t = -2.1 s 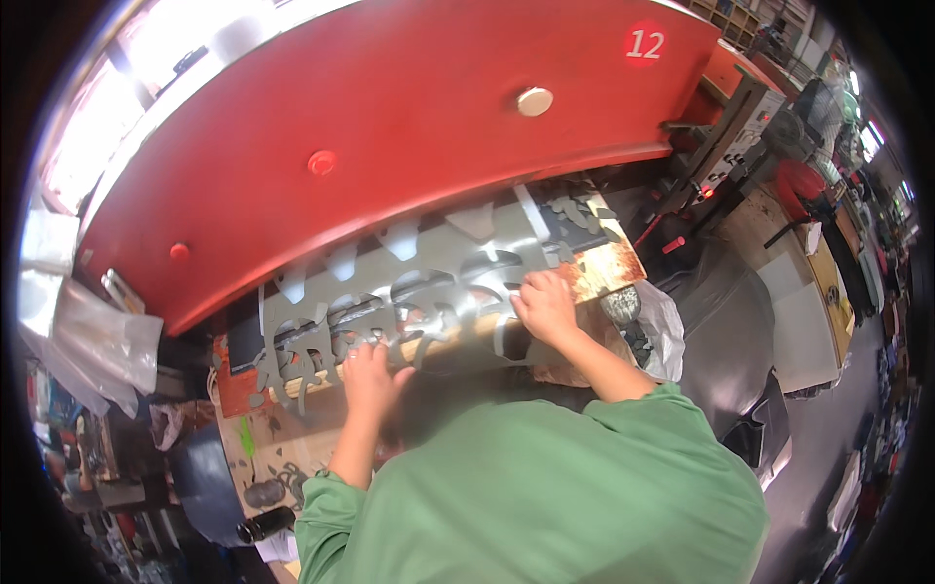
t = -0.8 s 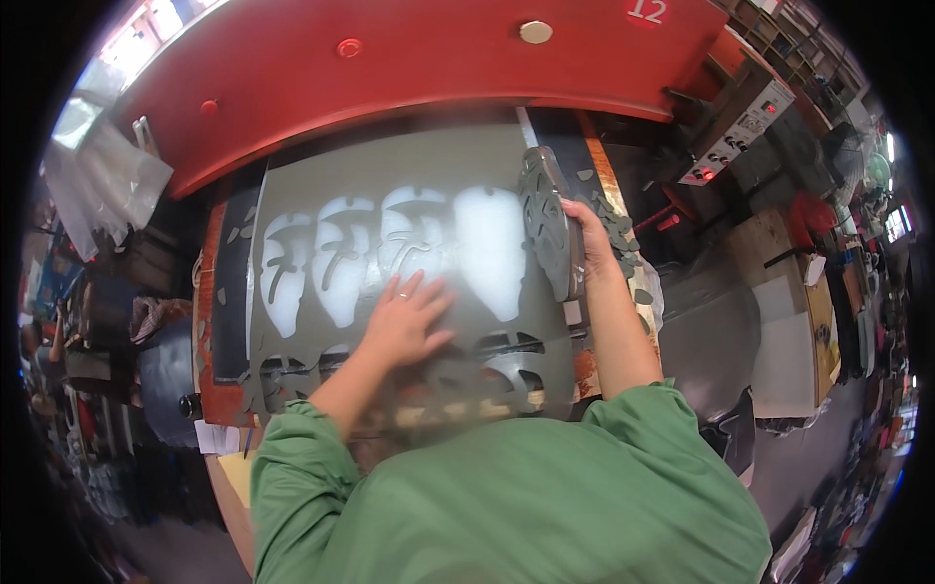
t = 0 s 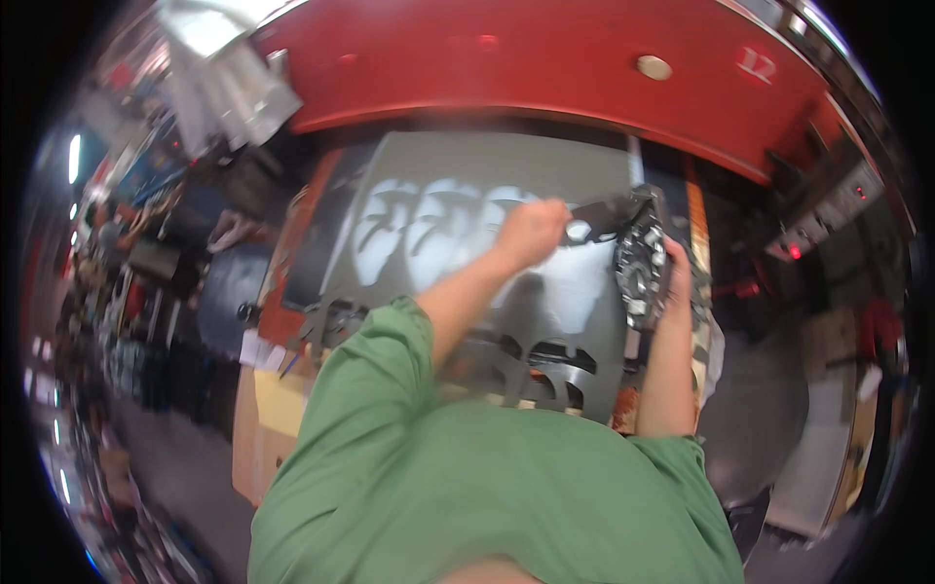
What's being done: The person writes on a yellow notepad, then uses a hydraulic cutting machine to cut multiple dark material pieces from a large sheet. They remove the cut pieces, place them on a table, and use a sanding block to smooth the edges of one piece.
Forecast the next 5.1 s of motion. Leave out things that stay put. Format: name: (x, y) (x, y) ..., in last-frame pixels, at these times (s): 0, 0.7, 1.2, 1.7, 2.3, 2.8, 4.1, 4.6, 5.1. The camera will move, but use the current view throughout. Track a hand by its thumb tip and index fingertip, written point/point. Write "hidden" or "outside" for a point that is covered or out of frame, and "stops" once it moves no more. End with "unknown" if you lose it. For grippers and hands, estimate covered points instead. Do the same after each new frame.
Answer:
metal cutting die: (641, 258) (668, 253) (705, 275) (646, 210) (601, 243) stops
dark grey perforated cut piece: (599, 222) (319, 261) (316, 244) stops
left hand: (563, 215)/(552, 220) (303, 280)/(298, 283) (325, 267)/(313, 262) (363, 251)/(343, 235) (452, 262)/(446, 232) (455, 267)/(448, 238) stops
right hand: (663, 238)/(643, 233) (693, 234)/(669, 223) (729, 252)/(704, 247) (614, 246)/(646, 209) (639, 311)/(670, 289) (724, 303)/(743, 303) (684, 260)/(699, 249) (637, 283)/(639, 268) (674, 317)/(682, 302)

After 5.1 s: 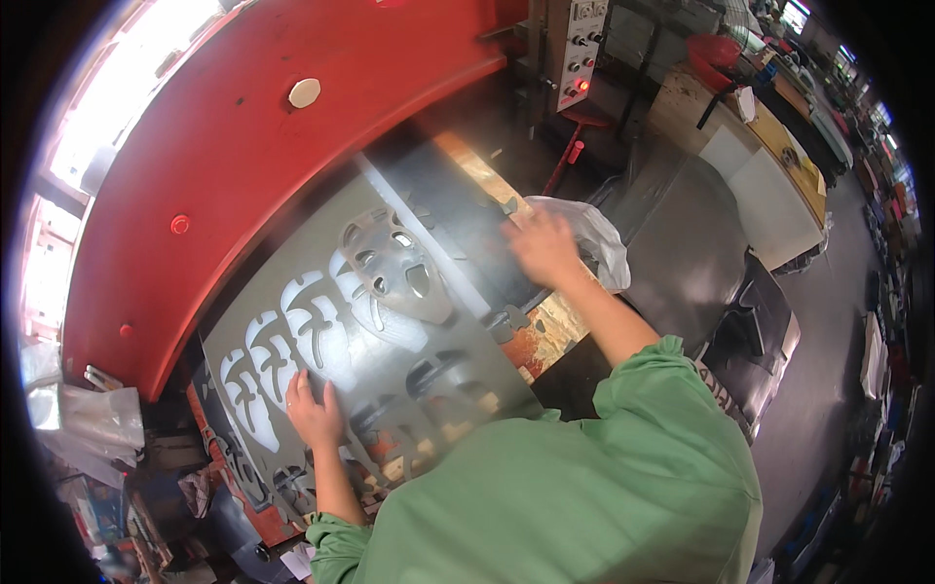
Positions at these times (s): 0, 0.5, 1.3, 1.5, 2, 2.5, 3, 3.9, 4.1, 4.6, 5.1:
metal cutting die: (396, 266) (396, 266) (385, 258) (384, 254) (469, 209) (474, 227) (474, 227) (471, 221) (473, 207) (490, 211) (471, 211)
large dark grey sheet: (348, 330) (348, 330) (348, 330) (348, 330) (349, 343) (350, 342) (367, 352) (344, 347) stops
left hand: (327, 386)/(304, 372) (330, 381)/(306, 368) (280, 445)/(259, 446) (283, 450)/(257, 457) (287, 449)/(260, 455) (255, 465)/(244, 463) (299, 489)/(280, 485) (297, 469)/(268, 460) stops
right hand: (519, 246)/(515, 227) (478, 205)/(472, 189) (395, 291)/(403, 226) (389, 298)/(383, 234) (461, 232)/(471, 172) (484, 315)/(499, 279) (505, 330)/(521, 286) (485, 245)/(508, 207) (467, 239)/(481, 189) (520, 176)/(478, 186) (511, 169)/(461, 177)

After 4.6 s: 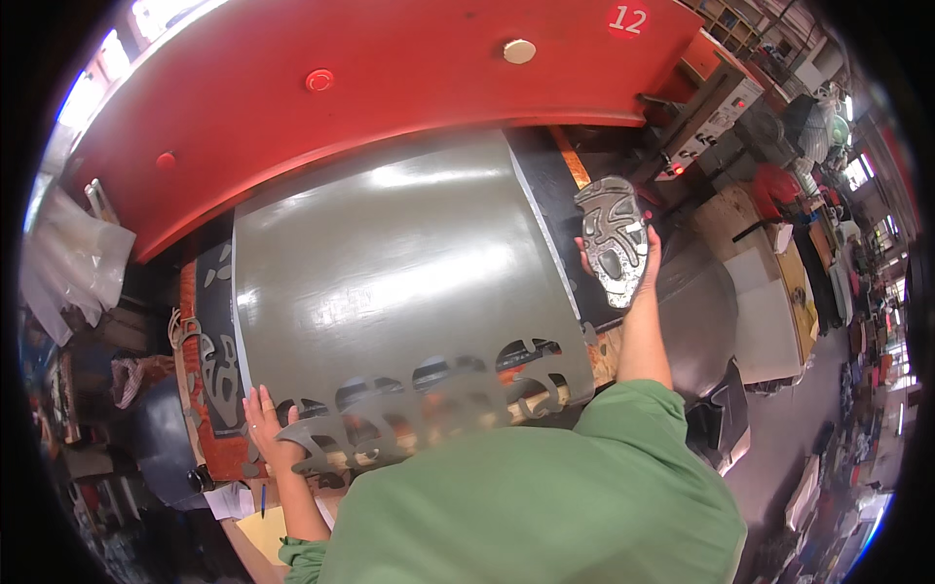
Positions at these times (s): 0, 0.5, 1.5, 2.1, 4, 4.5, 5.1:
metal cutting die: (614, 241) (605, 233) (343, 268) (281, 293) (294, 298) (294, 298) hidden
large dark grey sheet: (397, 296) (397, 296) (397, 296) (397, 296) (387, 301) (376, 260) (363, 213)
sliding cutting table with dark mat: (402, 296) (402, 296) (402, 296) (402, 296) (379, 301) (362, 267) (342, 229)
left hand: (291, 411)/(260, 387) (295, 410)/(262, 385) (295, 398)/(273, 379) (301, 394)/(279, 379) (297, 393)/(276, 377) (298, 377)/(262, 360) (274, 259)/(250, 244)
right hand: (642, 225)/(602, 214) (646, 218)/(599, 201) (335, 257)/(351, 207) (277, 323)/(280, 274) (478, 377)/(495, 348) (451, 309)/(470, 276) (502, 62)/(510, 72)

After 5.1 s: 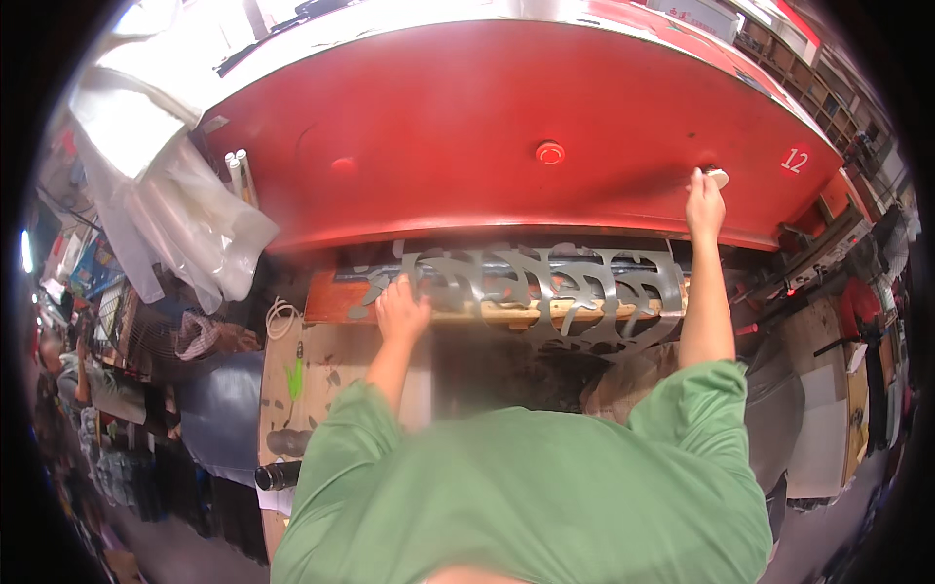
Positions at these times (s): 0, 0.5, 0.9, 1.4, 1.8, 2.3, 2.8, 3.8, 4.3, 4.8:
metal cutting die: hidden hidden hidden hidden (450, 281) (456, 331) (505, 333) (475, 347) (519, 339) (582, 336)
large dark grey sheet: (533, 285) (533, 288) (533, 288) (531, 285) (536, 373) stops
sliding cutting table with dark mat: (504, 292) (510, 290) (510, 290) (512, 293) (517, 364) stops
dark grey perforated cut piece: hidden hidden hidden hidden hidden hidden (497, 334) (379, 358) (351, 388) (348, 384)
left hand: (424, 299)/(402, 275) (423, 295)/(400, 272) (423, 295)/(400, 277) (421, 309)/(397, 292) (414, 320)/(407, 300) (419, 389)/(413, 366) (464, 371)/(440, 355) (338, 353)/(342, 362) (323, 394)/(320, 398) (527, 355)/(530, 331)
right hand: (689, 175)/(690, 184) (707, 179)/(703, 193) (568, 294)/(583, 291) (579, 316)/(595, 315) (468, 284)/(500, 249) (428, 359)/(450, 308) (506, 323)/(509, 290) (470, 361)/(480, 304) (535, 329)/(520, 299) (591, 332)/(590, 291)

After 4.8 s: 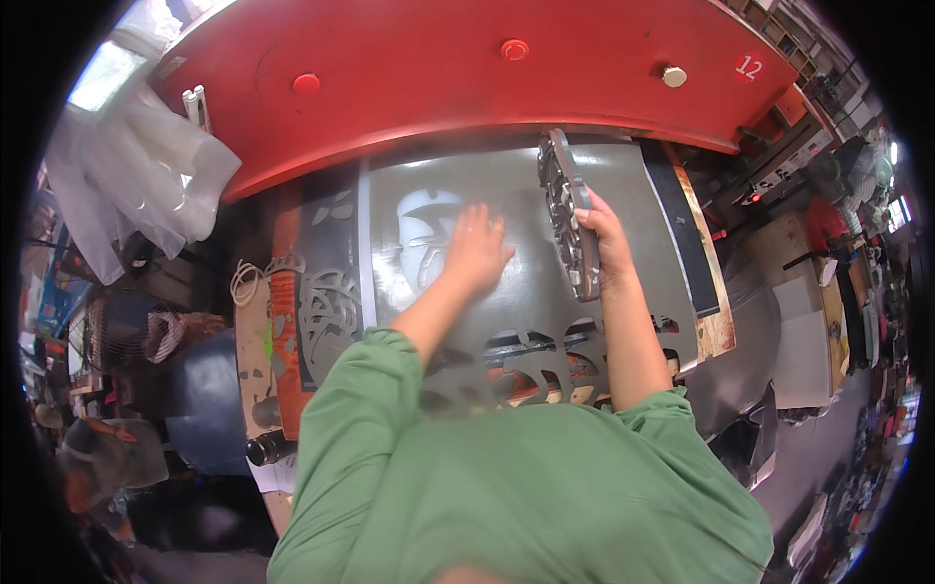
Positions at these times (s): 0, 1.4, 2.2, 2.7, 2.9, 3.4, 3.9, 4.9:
metal cutting die: (568, 215) (507, 224) (481, 156) (481, 156) (481, 156) (481, 156) (498, 197) (541, 225)
large dark grey sheet: (523, 270) (523, 270) (506, 193) (520, 186) (520, 186) (508, 197) (525, 265) (525, 265)
sliding cutting table with dark mat: (504, 273) (504, 273) (502, 203) (525, 198) (525, 198) (495, 208) (507, 273) (507, 273)
left hand: (510, 254)/(510, 229) (445, 306)/(422, 264) (409, 278)/(399, 252) (399, 250)/(385, 229) (399, 251)/(384, 231) (415, 277)/(403, 252) (460, 261)/(460, 238) (538, 227)/(539, 233)
right hand: (576, 212)/(567, 179) (504, 249)/(521, 210) (637, 90)/(633, 99) (549, 195)/(561, 198) (545, 204)/(557, 206) (568, 232)/(580, 232) (465, 224)/(493, 183) (533, 212)/(541, 189)

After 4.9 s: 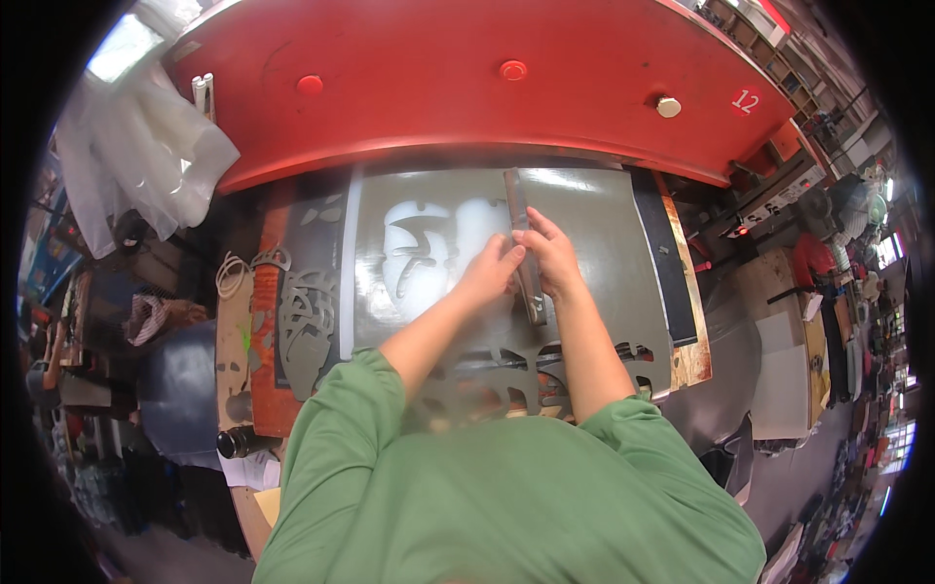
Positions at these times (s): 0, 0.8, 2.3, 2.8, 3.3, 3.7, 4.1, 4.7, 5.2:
metal cutting die: (524, 245) (534, 246) (556, 234) (554, 225) (556, 211) (557, 185) (557, 185) hidden hidden
large dark grey sheet: (504, 292) (504, 292) (504, 292) (504, 292) (504, 292) (506, 264) (503, 223) (499, 209) (502, 209)
sliding cutting table with dark mat: (482, 292) (482, 292) (482, 292) (482, 292) (482, 292) (499, 269) (488, 228) (502, 217) (505, 217)
dark grey perforated cut piece: hidden (460, 259) (320, 308) (338, 286) stops
left hand: (520, 247)/(521, 253) (402, 223)/(399, 239) (309, 267)/(284, 258) (390, 328)/(374, 303) (449, 377)/(444, 355) (487, 380)/(478, 332) (470, 303)/(457, 254) (453, 250)/(441, 206) (454, 262)/(443, 215)
right hand: (517, 232)/(528, 210) (530, 225)/(531, 210) (529, 257)/(554, 217) (523, 251)/(550, 215) (519, 231)/(542, 200) (594, 222)/(606, 217) (650, 118)/(653, 126) (565, 215)/(572, 214) (560, 233)/(570, 231)

